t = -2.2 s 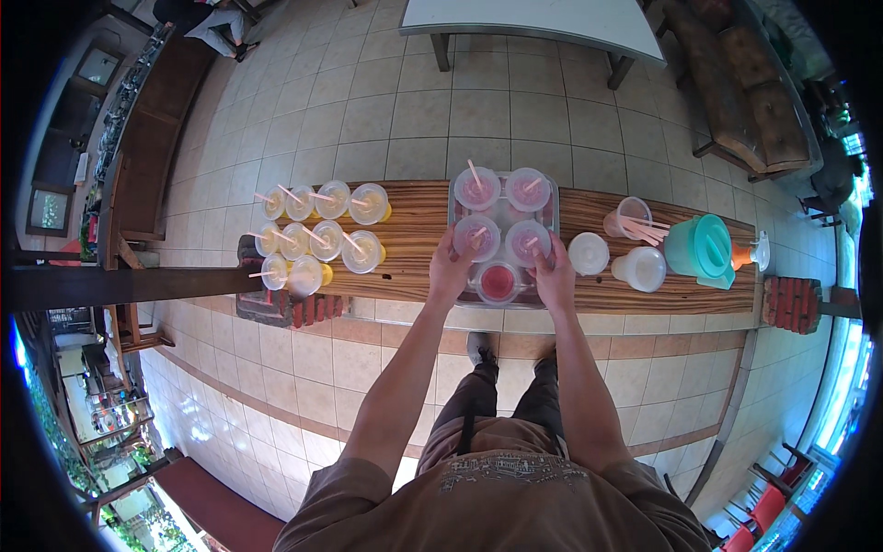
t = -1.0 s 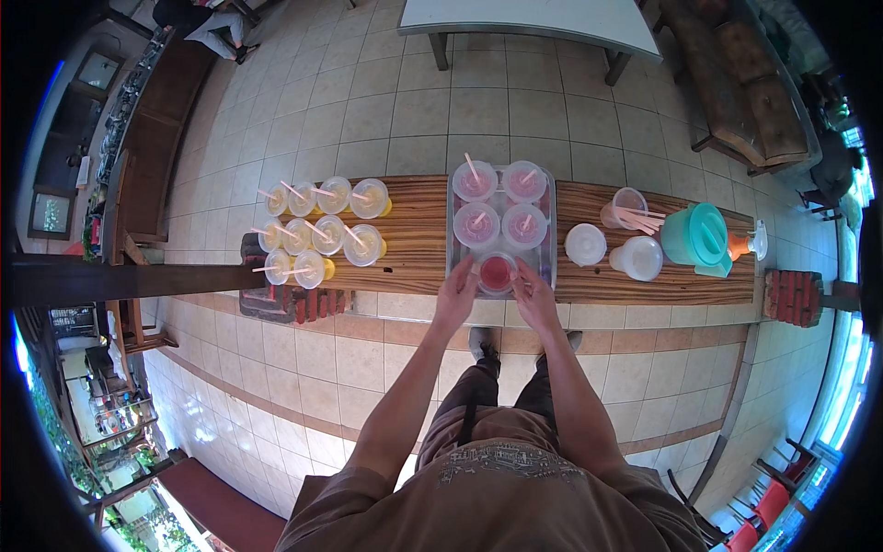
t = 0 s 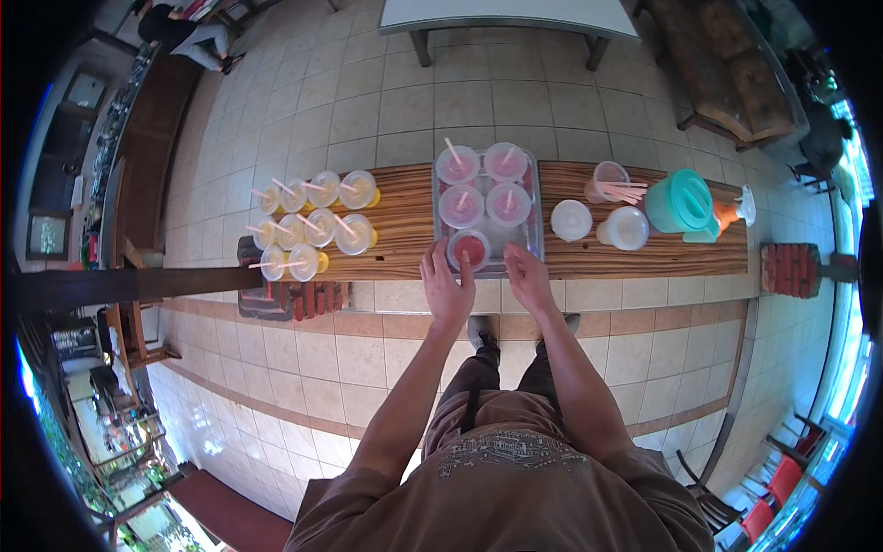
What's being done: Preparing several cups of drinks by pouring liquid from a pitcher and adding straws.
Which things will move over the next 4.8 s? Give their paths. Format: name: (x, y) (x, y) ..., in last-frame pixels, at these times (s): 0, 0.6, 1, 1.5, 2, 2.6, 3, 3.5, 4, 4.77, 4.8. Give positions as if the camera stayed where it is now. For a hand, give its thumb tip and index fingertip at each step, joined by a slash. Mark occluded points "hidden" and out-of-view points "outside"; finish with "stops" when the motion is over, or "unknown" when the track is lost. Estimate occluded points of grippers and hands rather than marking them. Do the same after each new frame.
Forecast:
clear plastic cup lid: (571, 219) (571, 219) (567, 216) (580, 225) (488, 309) (470, 252) (468, 249) (467, 251) stops
left hand: (462, 256)/(447, 240) (569, 239)/(564, 205) (571, 237)/(562, 220) (569, 255)/(561, 248) (474, 303)/(467, 298) (459, 246)/(453, 245) (456, 239)/(449, 237) (465, 260)/(451, 233) (465, 259)/(450, 230) (517, 250)/(513, 229) (534, 251)/(533, 234)
right hand: (507, 255)/(506, 246) (568, 252)/(574, 235) (571, 247)/(579, 228) (565, 271)/(572, 251) (506, 298)/(503, 299) (490, 248)/(494, 234) (487, 245)/(487, 228) (487, 249)/(484, 225) (488, 250)/(482, 224) (565, 237)/(571, 224) (582, 230)/(589, 216)

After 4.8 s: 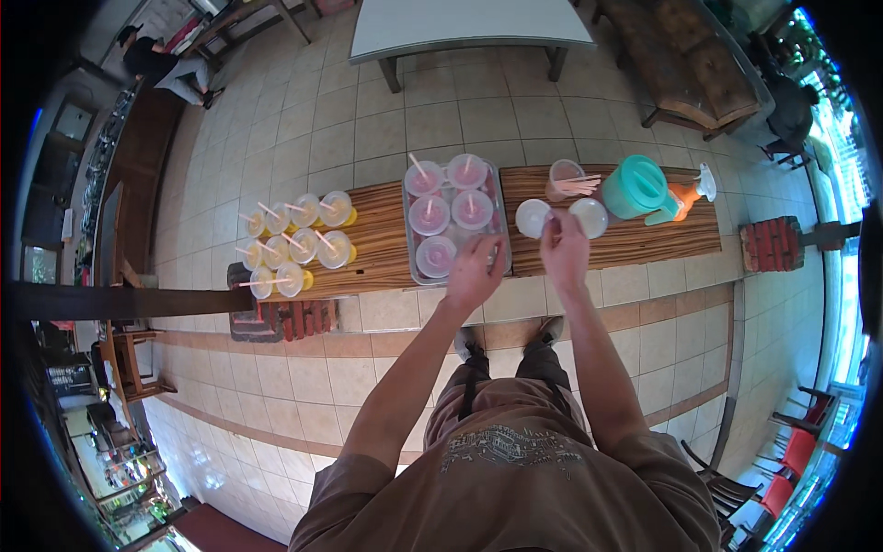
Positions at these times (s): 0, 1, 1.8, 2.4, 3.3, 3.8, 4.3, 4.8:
pink drinking straw: hidden (576, 188) (555, 280) (471, 296) (446, 252) (435, 254) stops
left hand: (500, 248)/(498, 232) (570, 207)/(569, 195) (521, 310)/(524, 280) (444, 313)/(449, 314) (444, 277)/(417, 256) (453, 270)/(425, 244) (445, 271)/(417, 247) (461, 354)/(455, 365)
right hand: (544, 225)/(550, 213) (589, 194)/(588, 198) (595, 256)/(589, 266) (508, 268)/(503, 277) (471, 240)/(473, 237) (441, 247)/(444, 241) (469, 274)/(476, 247) (580, 347)/(581, 355)

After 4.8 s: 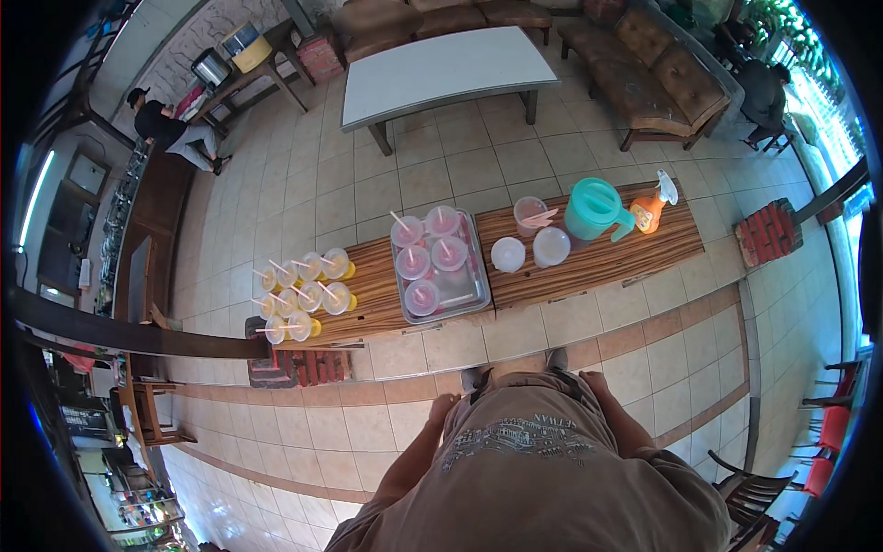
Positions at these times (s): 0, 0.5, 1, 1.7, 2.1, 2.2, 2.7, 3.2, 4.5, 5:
clear plastic cup: (550, 246) (550, 246) (544, 244) (543, 247) (550, 245) (550, 245) (563, 234) (590, 239) (534, 276) (523, 285)
left hand: (459, 388)/(456, 400) (543, 304)/(512, 275) (547, 272)/(520, 239) (546, 266)/(524, 239) (555, 265)/(528, 235) (556, 264)/(529, 233) (552, 262)/(523, 231) (549, 258)/(522, 229) (555, 288)/(512, 257) (545, 292)/(500, 267)
right hand: (574, 368)/(578, 376) (562, 277)/(562, 260) (551, 270)/(549, 268) (550, 271)/(549, 264) (563, 267)/(561, 261) (562, 266)/(561, 260) (572, 258)/(573, 255) (593, 265)/(596, 261) (611, 217)/(614, 213) (612, 205)/(601, 212)

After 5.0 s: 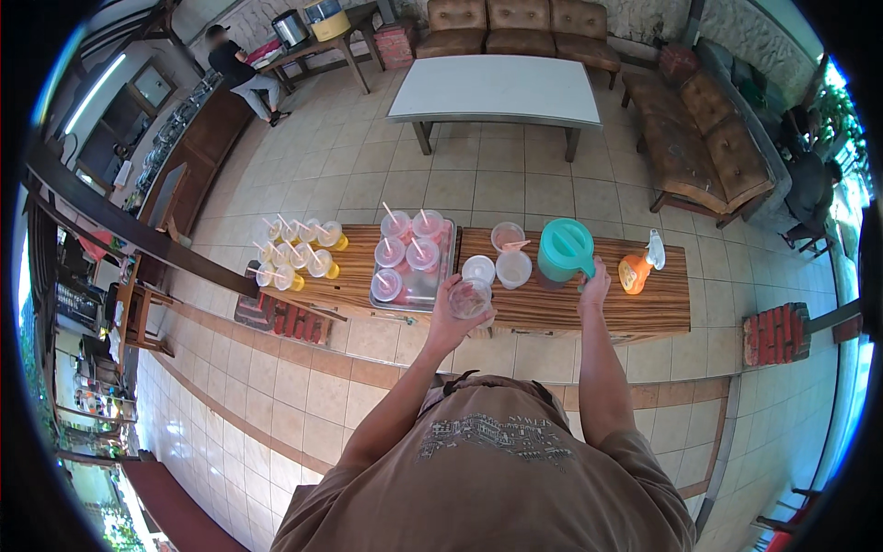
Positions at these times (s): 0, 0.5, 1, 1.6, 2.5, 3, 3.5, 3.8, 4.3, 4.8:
clear plastic cup: (469, 298) (464, 305) (469, 306) (433, 309) (430, 315) stops
teal lidded pitcher: (566, 248) (594, 268) (554, 315) (470, 305) (442, 310) (437, 313) (432, 312) stops
left hand: (491, 313)/(460, 277) (485, 324)/(455, 284) (483, 331)/(465, 276) (455, 330)/(433, 277) (452, 334)/(429, 285) (453, 337)/(431, 287) (454, 336)/(432, 286) (454, 334)/(432, 286) (451, 336)/(433, 285) (453, 336)/(439, 291)
right hand: (598, 255)/(587, 260) (645, 274)/(636, 273) (630, 298)/(621, 307) (544, 265)/(547, 307) (491, 267)/(514, 300) (481, 271)/(506, 298) (475, 268)/(501, 294) stops

